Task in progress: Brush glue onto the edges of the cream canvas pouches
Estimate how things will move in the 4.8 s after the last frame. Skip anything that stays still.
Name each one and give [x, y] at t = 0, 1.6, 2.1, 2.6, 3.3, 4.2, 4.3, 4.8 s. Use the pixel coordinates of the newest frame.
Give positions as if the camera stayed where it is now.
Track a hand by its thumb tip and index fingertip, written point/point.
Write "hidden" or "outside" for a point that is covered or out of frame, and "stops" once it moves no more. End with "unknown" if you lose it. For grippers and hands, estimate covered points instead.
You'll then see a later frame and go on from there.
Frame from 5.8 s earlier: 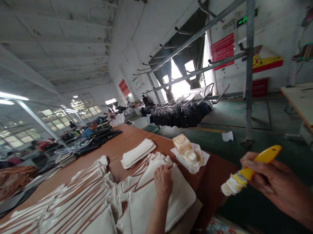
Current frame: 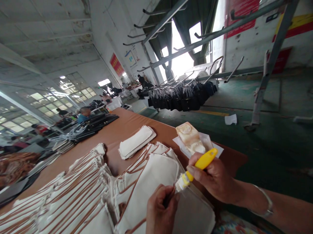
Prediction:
yellow-handled glue brush: [196, 169] hidden hidden [215, 167] [225, 168] [217, 165] [211, 160] [194, 158]
cream canvas pouch: [186, 213] outside outside outside outside outside hidden hidden
cream canvas pouch: [152, 182] [152, 182] [152, 182] [149, 203] [160, 194] [164, 193] [167, 192] [173, 205]
left hand: [180, 194]/[178, 200] [189, 228]/[177, 221] outside [138, 179]/[138, 175] [145, 187]/[144, 185] [153, 164]/[153, 166] [156, 166]/[155, 169] [174, 186]/[171, 184]

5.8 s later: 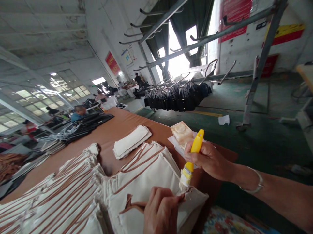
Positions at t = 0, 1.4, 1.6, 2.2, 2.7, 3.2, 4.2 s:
yellow-handled glue brush: [192, 159] [268, 134] [240, 142] [227, 145] [222, 149] [204, 158] [194, 168]
cream canvas pouch: [179, 211] hidden [174, 220] [177, 205] [181, 204] [183, 205] [188, 206]
right hand: [185, 157]/[191, 163] [266, 122]/[273, 132] [237, 131]/[237, 137] [225, 135]/[227, 142] [221, 140]/[223, 147] [201, 153]/[202, 158] [191, 166]/[194, 171]

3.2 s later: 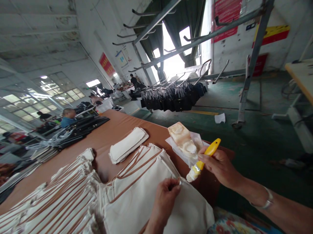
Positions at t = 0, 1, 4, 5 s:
yellow-handled glue brush: [203, 161] [193, 171] [205, 140] [208, 149]
cream canvas pouch: [137, 195] [137, 195] [159, 187] [167, 193]
left hand: [179, 187]/[180, 187] [185, 193]/[184, 197] [156, 165]/[154, 167] [163, 171]/[164, 173]
right hand: [199, 155]/[201, 160] [190, 169]/[193, 174] [202, 139]/[200, 142] unknown

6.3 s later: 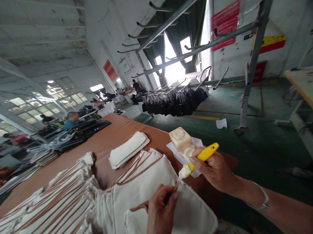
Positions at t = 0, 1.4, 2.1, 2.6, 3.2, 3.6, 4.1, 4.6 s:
yellow-handled glue brush: [198, 161] [198, 177] [249, 134] [222, 146] [194, 173] [177, 182] [180, 182] [183, 190]
cream canvas pouch: [183, 211] [182, 230] [173, 170] [147, 232] [157, 231] outside [184, 232] outside
left hand: [179, 192]/[178, 196] [186, 213]/[186, 215] [122, 179]/[121, 168] outside/[116, 226] [145, 202]/[145, 209] [165, 213]/[163, 215] [171, 215]/[168, 218] [174, 227]/[178, 233]
right hand: [190, 161]/[191, 166] [193, 166]/[198, 171] [247, 124]/[256, 133] [220, 139]/[225, 145] [193, 161]/[199, 171] [171, 177]/[175, 184] [174, 181]/[176, 187] [178, 187]/[184, 193]

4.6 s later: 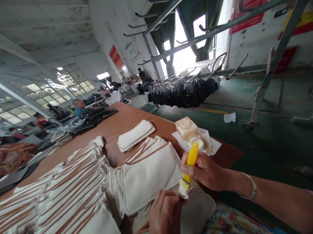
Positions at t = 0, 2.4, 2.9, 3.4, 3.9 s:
yellow-handled glue brush: [189, 170] [229, 144] [205, 133] [215, 135] [217, 142]
cream canvas pouch: [151, 174] [159, 170] [175, 167] [184, 177] [192, 187]
left hand: [177, 200]/[180, 205] [161, 148]/[160, 149] [172, 156]/[171, 162] [173, 164]/[175, 166] [177, 172]/[179, 168]
right hand: [184, 167]/[189, 173] [226, 140]/[224, 147] [201, 133]/[201, 137] [212, 135]/[210, 139] [213, 137]/[212, 143]

